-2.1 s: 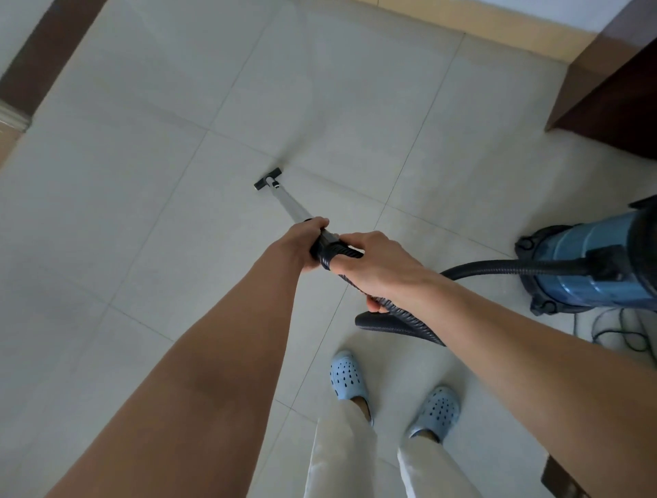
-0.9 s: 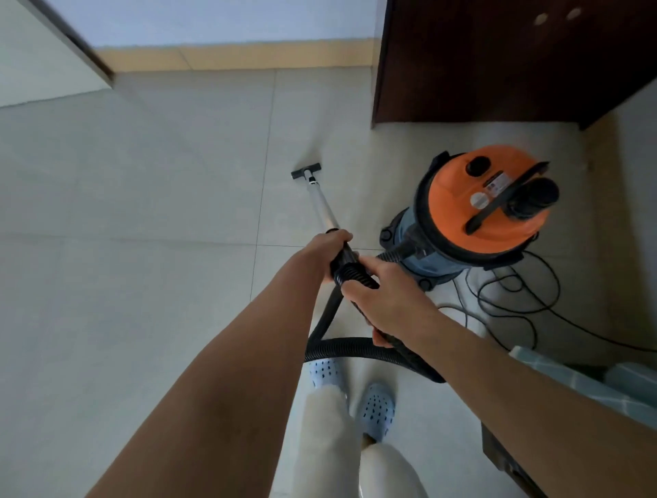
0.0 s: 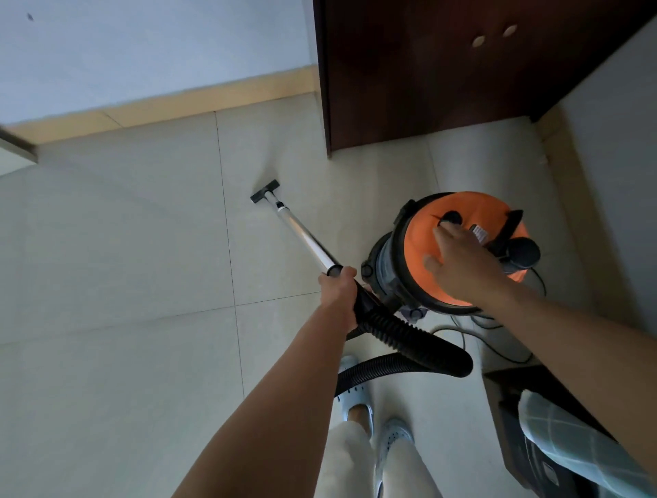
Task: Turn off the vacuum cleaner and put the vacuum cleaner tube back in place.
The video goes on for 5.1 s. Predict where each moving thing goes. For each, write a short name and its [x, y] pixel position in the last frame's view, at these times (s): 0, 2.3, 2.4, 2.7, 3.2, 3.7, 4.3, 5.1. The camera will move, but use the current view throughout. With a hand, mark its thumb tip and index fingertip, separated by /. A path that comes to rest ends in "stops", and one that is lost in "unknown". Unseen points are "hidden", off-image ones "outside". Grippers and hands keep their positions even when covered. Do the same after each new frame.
metal vacuum tube with floor nozzle and black hose: [322, 257] [411, 259] [422, 260] [450, 258] [512, 243] [556, 236] outside outside
orange and blue vacuum canister: [447, 255] hidden hidden [547, 250] [603, 284] outside outside outside
left hand: [357, 274]/[347, 277] [450, 274]/[432, 276] [462, 275]/[444, 277] [493, 274]/[473, 276] [557, 270]/[541, 270] [599, 262]/[587, 264] outside outside

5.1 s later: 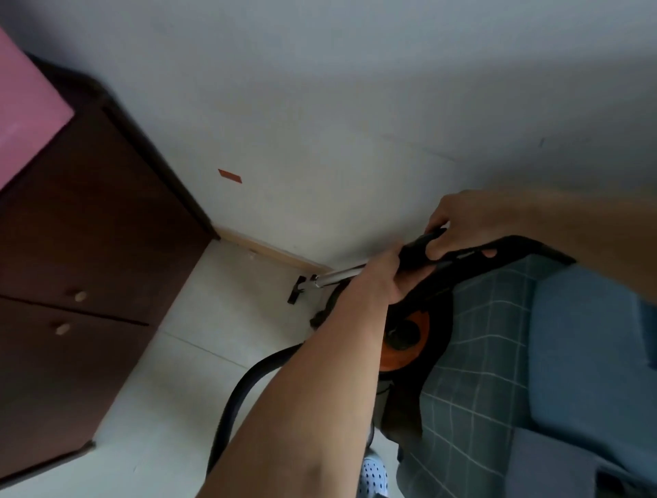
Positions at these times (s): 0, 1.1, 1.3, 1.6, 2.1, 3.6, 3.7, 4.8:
metal vacuum tube with floor nozzle and black hose: [349, 273] [363, 273] [362, 275] [360, 277] [357, 279] [416, 250] [416, 255] [436, 265]
left hand: [406, 242]/[420, 253] [425, 245]/[428, 254] [427, 247]/[428, 258] [425, 253]/[426, 262] [421, 255]/[426, 268] [417, 236]/[407, 242] [416, 237]/[417, 252] [438, 246]/[435, 259]
right hand: [432, 254]/[432, 250] [453, 271]/[458, 232] [464, 277]/[467, 244] [463, 287]/[465, 253] [460, 289]/[464, 266] [460, 262]/[446, 222] [456, 272]/[444, 232] [475, 286]/[468, 247]

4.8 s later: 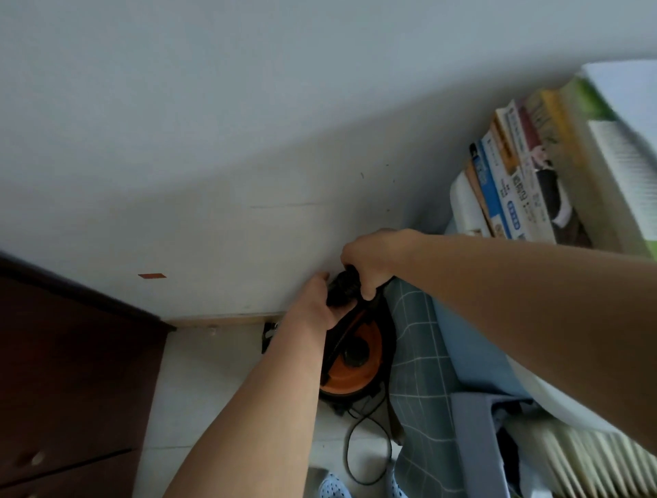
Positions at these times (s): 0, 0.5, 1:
left hand: [335, 274]/[341, 283] [343, 286]/[354, 293] [338, 287]/[346, 299]
right hand: [366, 299]/[355, 267] [374, 310]/[359, 281] [359, 314]/[348, 273]

